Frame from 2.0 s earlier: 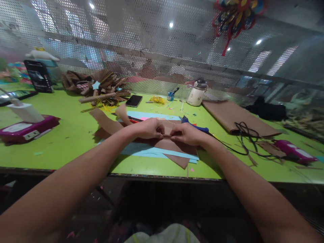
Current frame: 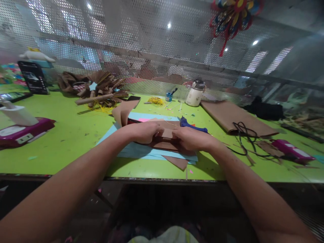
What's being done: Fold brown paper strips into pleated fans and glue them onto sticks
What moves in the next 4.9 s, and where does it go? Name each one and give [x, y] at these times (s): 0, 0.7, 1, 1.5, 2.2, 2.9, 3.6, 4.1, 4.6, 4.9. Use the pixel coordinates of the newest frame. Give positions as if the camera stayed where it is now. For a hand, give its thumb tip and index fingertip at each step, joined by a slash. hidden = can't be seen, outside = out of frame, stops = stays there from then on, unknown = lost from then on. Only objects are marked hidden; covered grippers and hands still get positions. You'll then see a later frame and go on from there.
pleated brown paper strip: [168, 134] [164, 125] [163, 129] [168, 126] [170, 123] [170, 125] [170, 125] [171, 126] [172, 124] [171, 120]
left hand: [153, 141]/[157, 140] [164, 126]/[165, 131] [165, 128]/[166, 132] [169, 126]/[169, 129] [170, 127]/[169, 128] [167, 128]/[167, 130] [169, 130]/[170, 131] [169, 129]/[163, 136] [168, 126]/[163, 133] [167, 123]/[166, 128]
right hand: [179, 142]/[177, 143] [173, 127]/[173, 129] [172, 127]/[171, 129] [173, 122]/[171, 123] [177, 122]/[175, 121] [176, 121]/[175, 124] [175, 126]/[175, 127] [178, 124]/[177, 123] [182, 119]/[178, 118] [186, 111]/[180, 114]

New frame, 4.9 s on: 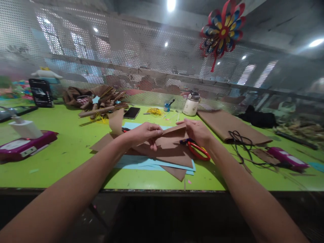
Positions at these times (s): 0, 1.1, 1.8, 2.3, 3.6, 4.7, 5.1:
pleated brown paper strip: [170, 131] [166, 143] [164, 147] [165, 145] [166, 145] [168, 137] [167, 138]
left hand: [165, 134]/[165, 138] [165, 145]/[166, 147] [161, 150]/[159, 150] [160, 149]/[158, 150] [163, 148]/[160, 150] [166, 143]/[166, 145] [165, 142]/[165, 145]
right hand: [183, 123]/[177, 125] [167, 148]/[164, 150] [166, 150]/[165, 151] [169, 151]/[170, 152] [175, 149]/[172, 150] [171, 138]/[171, 141] [172, 137]/[174, 140]

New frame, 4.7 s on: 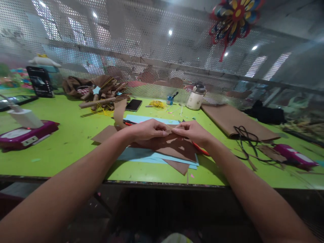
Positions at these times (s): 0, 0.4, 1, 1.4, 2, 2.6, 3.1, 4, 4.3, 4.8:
pleated brown paper strip: [171, 130] [170, 131] [171, 132] [171, 134] [170, 135] [173, 136] [174, 134] [181, 127] [172, 129] [167, 140]
left hand: [169, 136]/[168, 138] [168, 135]/[167, 139] [167, 136]/[161, 140] [171, 139]/[172, 142] [172, 139]/[173, 141] [173, 138]/[168, 143] [170, 138]/[166, 141] [173, 135]/[177, 140] [161, 114]/[162, 115] [164, 143]/[166, 144]
right hand: [175, 131]/[174, 134] [176, 131]/[177, 134] [177, 131]/[180, 137] [175, 136]/[174, 139] [176, 138]/[174, 141] [178, 135]/[184, 139] [183, 132]/[189, 138] [181, 134]/[176, 130] [178, 134]/[175, 135] [171, 145]/[169, 146]

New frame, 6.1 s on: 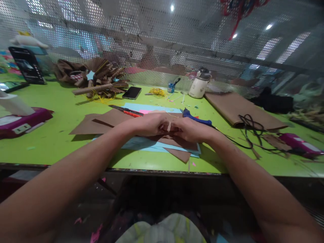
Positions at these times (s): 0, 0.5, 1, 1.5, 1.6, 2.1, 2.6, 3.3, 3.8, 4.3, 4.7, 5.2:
pleated brown paper strip: [169, 127] [171, 127] [171, 127] [171, 128] [171, 128] [170, 127] [162, 126] [170, 116] stops
left hand: [166, 132]/[165, 134] [167, 133]/[163, 135] [167, 133]/[166, 136] [160, 136]/[162, 134] [160, 136]/[163, 134] [165, 136]/[165, 134] [170, 116]/[171, 130] [173, 117]/[172, 121] [174, 121]/[172, 121] [174, 118]/[170, 125] [172, 117]/[170, 122] [173, 119]/[174, 122]
right hand: [175, 134]/[171, 134] [175, 134]/[174, 135] [180, 135]/[176, 136] [183, 136]/[180, 137] [181, 136]/[180, 138] [180, 135]/[179, 136] [178, 118]/[173, 120] [181, 114]/[175, 105] [175, 113]/[174, 115] [178, 112]/[176, 115] [178, 110]/[178, 116] [176, 115]/[174, 115]

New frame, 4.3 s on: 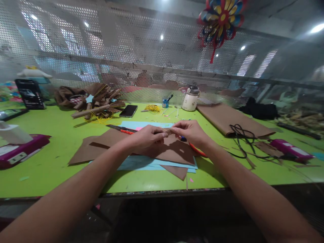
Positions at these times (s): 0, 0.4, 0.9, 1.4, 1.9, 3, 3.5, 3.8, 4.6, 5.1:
pleated brown paper strip: [168, 131] [168, 131] [166, 131] [169, 132] [170, 131] [170, 138] [169, 147] [168, 140] [168, 141] [148, 114]
left hand: [169, 136]/[167, 142] [167, 134]/[167, 139] [169, 136]/[170, 138] [169, 135]/[167, 143] [172, 136]/[173, 140] [172, 141]/[169, 149] [173, 146]/[174, 144] [172, 140]/[174, 138] [169, 140]/[169, 136] [151, 114]/[149, 111]
right hand: [172, 130]/[171, 131] [172, 128]/[173, 132] [171, 132]/[169, 131] [173, 129]/[177, 132] [174, 131]/[174, 133] [176, 124]/[183, 129] [173, 124]/[177, 134] [173, 122]/[173, 131] [166, 134]/[165, 130] [190, 118]/[189, 120]

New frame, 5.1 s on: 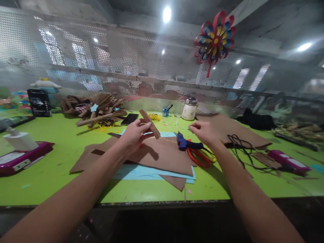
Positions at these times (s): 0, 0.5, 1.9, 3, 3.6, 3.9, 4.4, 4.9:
pleated brown paper strip: [150, 124] [121, 109] [147, 126] [148, 124] [142, 118] [146, 118] stops
blue hot glue gun: [187, 144] [187, 144] [201, 128] [196, 130] stops
red and yellow scissors: [198, 155] [198, 155] [198, 155] [194, 144] [172, 143] [174, 143] stops
left hand: [152, 124]/[151, 122] [125, 110]/[122, 110] [150, 125]/[148, 124] [150, 124]/[149, 122] [144, 116]/[142, 113] [148, 118]/[146, 113] stops
right hand: [189, 128]/[189, 130] [188, 125]/[187, 131] [208, 131]/[207, 130] [197, 149]/[193, 140] [175, 155]/[176, 141] [174, 156]/[175, 144] stops

